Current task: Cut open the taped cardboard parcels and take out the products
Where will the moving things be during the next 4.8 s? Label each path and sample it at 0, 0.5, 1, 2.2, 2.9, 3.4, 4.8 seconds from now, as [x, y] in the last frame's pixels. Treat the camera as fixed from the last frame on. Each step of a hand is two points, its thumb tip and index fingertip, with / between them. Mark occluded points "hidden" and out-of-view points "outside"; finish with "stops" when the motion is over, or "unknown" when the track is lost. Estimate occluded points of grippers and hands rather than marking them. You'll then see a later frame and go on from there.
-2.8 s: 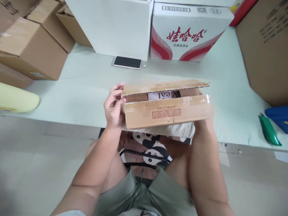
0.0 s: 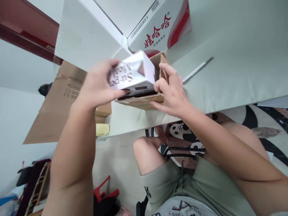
brown carton with green print: [146, 90] [157, 71] [157, 71] [157, 71] [157, 71] [157, 71] [160, 69]
white Su-per Meal box: [133, 75] [102, 88] [139, 125] [70, 62] [214, 54] [178, 12] [178, 12]
left hand: [128, 93]/[119, 64] [85, 105]/[97, 97] [120, 147]/[120, 138] [65, 99]/[68, 82] [146, 112]/[144, 109] stops
right hand: [148, 102]/[149, 90] [152, 95]/[151, 81] [142, 134]/[148, 104] [116, 87]/[128, 71] [274, 33]/outside [219, 10]/[229, 4] [181, 66]/[173, 68]

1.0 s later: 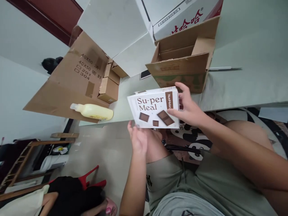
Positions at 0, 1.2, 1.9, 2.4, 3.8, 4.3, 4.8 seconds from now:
brown carton with green print: [184, 60] [184, 60] [184, 60] [184, 60] [180, 62] outside outside
white Su-per Meal box: [155, 108] [144, 1] [260, 40] [221, 3] stops
left hand: [136, 124]/[133, 118] [115, 47]/[117, 34] [158, 101]/[156, 98] stops
right hand: [166, 111]/[172, 86] [169, 47]/[171, 42] outside [253, 13]/[261, 11] [216, 52]/[205, 55] outside outside

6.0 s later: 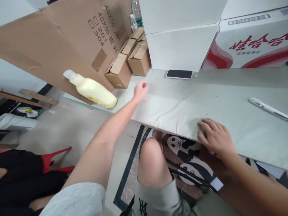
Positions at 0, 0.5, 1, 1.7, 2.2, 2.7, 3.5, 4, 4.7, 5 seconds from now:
white utility knife: [269, 109] [269, 109] [269, 109] [263, 105] outside outside outside outside outside outside
plain brown cardboard parcel: [119, 72] [125, 78] [132, 85] [209, 112] [212, 113] [229, 114] [224, 117] [219, 113] [225, 117] [215, 113]
right hand: [200, 130]/[199, 124] [199, 129]/[199, 123] [200, 129]/[198, 123] [265, 113]/[261, 105] unknown

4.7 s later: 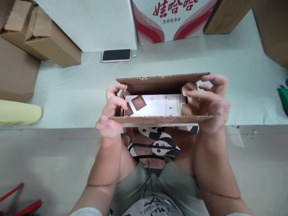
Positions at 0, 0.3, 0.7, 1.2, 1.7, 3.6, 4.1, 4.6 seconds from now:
white utility knife: [221, 86] [210, 91] [201, 96] stops
plain brown cardboard parcel: [160, 101] [151, 100] [146, 100] [139, 91] [151, 99] [167, 78] [167, 78] [186, 73]
white Su-per Meal box: [154, 106] [154, 106] [159, 107] [158, 95] hidden [229, 37] [224, 6] [224, 6]
left hand: [101, 118]/[121, 113] [96, 95]/[87, 90] [158, 116]/[171, 95] [150, 109]/[170, 91] unknown
right hand: [214, 99]/[185, 96] [207, 111]/[182, 107] [202, 112]/[188, 112] [197, 109]/[184, 108] [227, 100]/[196, 102] [243, 37]/[242, 40] [217, 26]/[215, 32] [232, 68]/[225, 80]

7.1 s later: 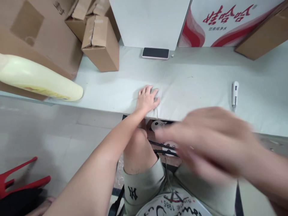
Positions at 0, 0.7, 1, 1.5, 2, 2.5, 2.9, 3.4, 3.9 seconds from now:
white utility knife: [235, 96] [235, 96] [235, 96] [235, 96] [242, 85] [255, 80] [278, 71] [275, 71] [282, 65]
plain brown cardboard parcel: [102, 44] [102, 48] [101, 50] [136, 72] [180, 84] [203, 91] [203, 94] stops
left hand: [158, 98]/[157, 90] [106, 46]/[94, 38] [111, 55]/[90, 44] [140, 86]/[128, 64] [181, 99]/[179, 77] [187, 115]/[188, 90] [186, 115]/[188, 92] stops

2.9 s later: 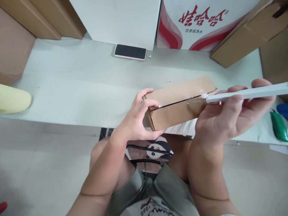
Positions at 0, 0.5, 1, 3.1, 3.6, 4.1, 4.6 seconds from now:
white utility knife: [245, 95] [242, 93] [249, 87] [202, 89] stops
plain brown cardboard parcel: [180, 103] [181, 104] [181, 104] [187, 118] [196, 122] [210, 117] [213, 108]
yellow snack box: hidden hidden hidden [173, 130] [173, 128] [178, 104] hidden
left hand: [159, 132]/[158, 108] [159, 131]/[159, 107] [160, 132]/[158, 108] [125, 119]/[126, 103] [172, 134]/[179, 129] [174, 112]/[178, 104] unknown
right hand: [234, 99]/[255, 84] [220, 98]/[233, 88] [223, 93]/[242, 84] [210, 146]/[190, 126] [197, 137]/[187, 127] [201, 129]/[199, 120] [222, 116]/[208, 108]

